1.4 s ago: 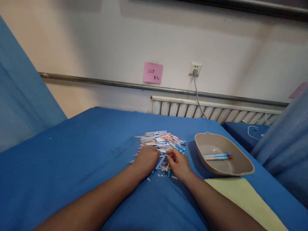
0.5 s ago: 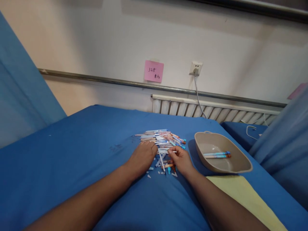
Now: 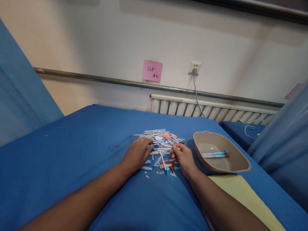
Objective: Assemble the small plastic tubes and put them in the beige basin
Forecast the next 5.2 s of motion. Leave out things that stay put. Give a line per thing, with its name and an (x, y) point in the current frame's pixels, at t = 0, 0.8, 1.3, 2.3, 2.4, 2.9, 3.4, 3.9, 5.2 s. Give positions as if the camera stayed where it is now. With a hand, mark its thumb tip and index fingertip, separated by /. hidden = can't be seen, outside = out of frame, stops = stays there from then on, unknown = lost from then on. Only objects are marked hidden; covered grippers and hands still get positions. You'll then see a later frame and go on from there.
light blue pen barrel: (147, 162) (147, 162) (147, 162) (147, 162) (147, 162) (147, 162) (147, 162) (147, 162) (137, 160)
thin white pen refill: (174, 147) (174, 150) (171, 152) (173, 150) (173, 150) (171, 151) (163, 154) (161, 155) (160, 155)
left hand: (153, 148)/(154, 144) (145, 153)/(145, 155) (149, 158)/(147, 161) (150, 151)/(150, 153) (150, 152)/(150, 153) (153, 153)/(152, 155) (154, 152)/(153, 152) (156, 153)/(155, 142) (142, 151)/(144, 150)
right hand: (172, 144)/(172, 149) (171, 147)/(171, 151) (168, 150)/(168, 154) (170, 149)/(170, 152) (170, 149)/(171, 152) (168, 150)/(169, 153) (165, 154)/(166, 156) (163, 156)/(163, 159) (163, 158)/(163, 160)

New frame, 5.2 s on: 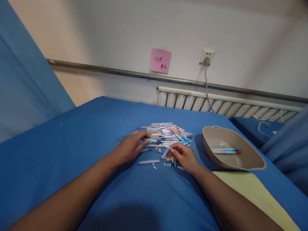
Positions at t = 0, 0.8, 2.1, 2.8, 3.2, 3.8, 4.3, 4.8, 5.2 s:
light blue pen barrel: (144, 150) (151, 145) (161, 162) (155, 145) (158, 151) (157, 152) (163, 148) (161, 150) (157, 151)
thin white pen refill: (167, 147) (163, 149) (173, 151) (162, 135) (163, 136) (163, 139) (173, 145) hidden hidden
peach pen tube with orange end: (169, 158) (169, 158) (169, 158) (169, 158) (174, 157) (175, 154) (184, 140) (175, 147) (174, 150)
left hand: (149, 141)/(151, 141) (150, 146)/(153, 145) (165, 159)/(167, 163) (158, 143)/(159, 144) (161, 148)/(163, 149) (161, 147)/(161, 149) (162, 150)/(162, 151) (163, 151)/(163, 152) (164, 154)/(163, 153)
right hand: (170, 149)/(170, 151) (169, 151)/(167, 152) (187, 137)/(174, 139) (178, 157)/(177, 157) (177, 159)/(175, 159) (176, 155)/(176, 156) (185, 137)/(184, 141) (175, 147)/(175, 148) (172, 151)/(172, 151)

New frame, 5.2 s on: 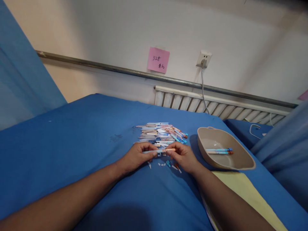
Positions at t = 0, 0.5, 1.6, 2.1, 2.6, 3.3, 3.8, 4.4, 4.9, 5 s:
light blue pen barrel: (152, 151) (153, 149) (154, 149) (156, 149) (156, 155) (156, 146) (155, 148) (156, 146) (156, 150) (156, 150)
peach pen tube with orange end: (168, 150) (170, 150) (171, 149) (172, 148) (173, 152) (165, 140) (164, 142) (164, 142) (165, 146) (165, 146)
small orange-brown pen plunger: (177, 166) (177, 166) (177, 166) (177, 166) (177, 166) (177, 166) (176, 155) (176, 142) (177, 137) (177, 138)
left hand: (159, 154)/(158, 154) (158, 152)/(156, 144) (158, 156)/(156, 145) (158, 151)/(155, 149) (161, 159)/(161, 156) (158, 147)/(156, 151) (158, 150)/(156, 149) (158, 150)/(156, 150) (159, 153)/(156, 153) (160, 153)/(156, 153)
right hand: (167, 152)/(167, 152) (167, 151)/(166, 153) (169, 151)/(168, 152) (168, 152)/(169, 147) (166, 153)/(172, 156) (174, 162)/(177, 163) (177, 164)/(175, 161) (174, 143)/(174, 142) (177, 139)/(177, 134) (177, 140)/(176, 135)

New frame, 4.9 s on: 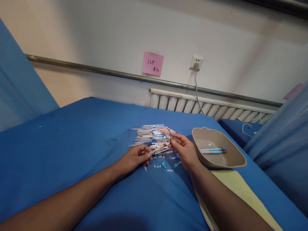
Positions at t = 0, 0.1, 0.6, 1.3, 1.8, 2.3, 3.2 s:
light blue pen barrel: (151, 153) (151, 153) (152, 153) (152, 153) (152, 154) (152, 153) (158, 149)
small orange-brown pen plunger: (170, 139) (170, 139) (170, 140) (169, 145) (169, 145) (170, 144) (170, 140)
left hand: (154, 155)/(151, 155) (155, 155)/(151, 155) (154, 156)/(152, 155) (154, 155)/(152, 156) (155, 157)/(153, 158) (154, 155)/(152, 157) (158, 152)/(157, 156)
right hand: (172, 141)/(172, 136) (172, 141)/(171, 137) (171, 143)/(171, 138) (168, 144)/(172, 148) (171, 143)/(174, 159) (172, 143)/(170, 143) (175, 139)/(167, 150)

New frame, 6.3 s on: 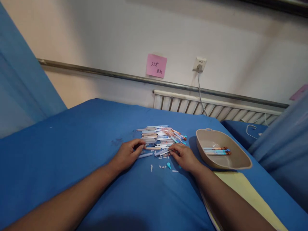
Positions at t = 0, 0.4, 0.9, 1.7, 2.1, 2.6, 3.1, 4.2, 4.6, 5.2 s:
thin white pen refill: (165, 153) (164, 157) (168, 161) (165, 156) (164, 154) (162, 154) (162, 155) (159, 162) hidden hidden
left hand: (145, 145)/(147, 145) (144, 147)/(147, 147) (138, 144)/(140, 145) (142, 151)/(144, 151) (144, 150)/(143, 152) (150, 154)/(149, 154) (151, 156)/(150, 157) (158, 164)/(156, 156) (143, 151)/(143, 152) (150, 162)/(150, 162)
right hand: (172, 152)/(169, 151) (170, 156)/(168, 154) (172, 158)/(170, 159) (171, 160)/(168, 157) (169, 158)/(167, 157) (169, 157)/(165, 157) (168, 158)/(164, 158) (163, 166)/(154, 160) (169, 156)/(164, 151) (167, 160)/(161, 157)

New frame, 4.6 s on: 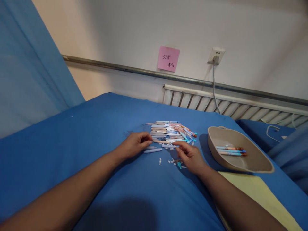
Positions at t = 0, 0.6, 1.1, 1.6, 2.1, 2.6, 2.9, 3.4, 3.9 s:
light blue pen barrel: (153, 151) (153, 151) (161, 148) (162, 150) (165, 155) (176, 169) (176, 163) (164, 150) (162, 149)
thin white pen refill: hidden hidden hidden hidden (170, 156) (180, 170) (182, 162) (166, 136) (163, 136)
short lavender pen tube: hidden hidden hidden hidden hidden hidden hidden (184, 157) (177, 152)
left hand: (152, 142)/(152, 143) (158, 153)/(158, 153) (160, 150)/(162, 150) (161, 151)/(163, 151) (165, 156)/(167, 157) (174, 176)/(178, 174) (173, 167)/(177, 168) (164, 146)/(166, 146) (162, 144)/(164, 143)
right hand: (177, 150)/(173, 145) (175, 154)/(169, 150) (175, 154)/(169, 150) (175, 157)/(168, 153) (174, 154)/(171, 158) (182, 145)/(167, 150) (197, 134)/(177, 140) (186, 159)/(183, 157) (184, 155)/(179, 152)

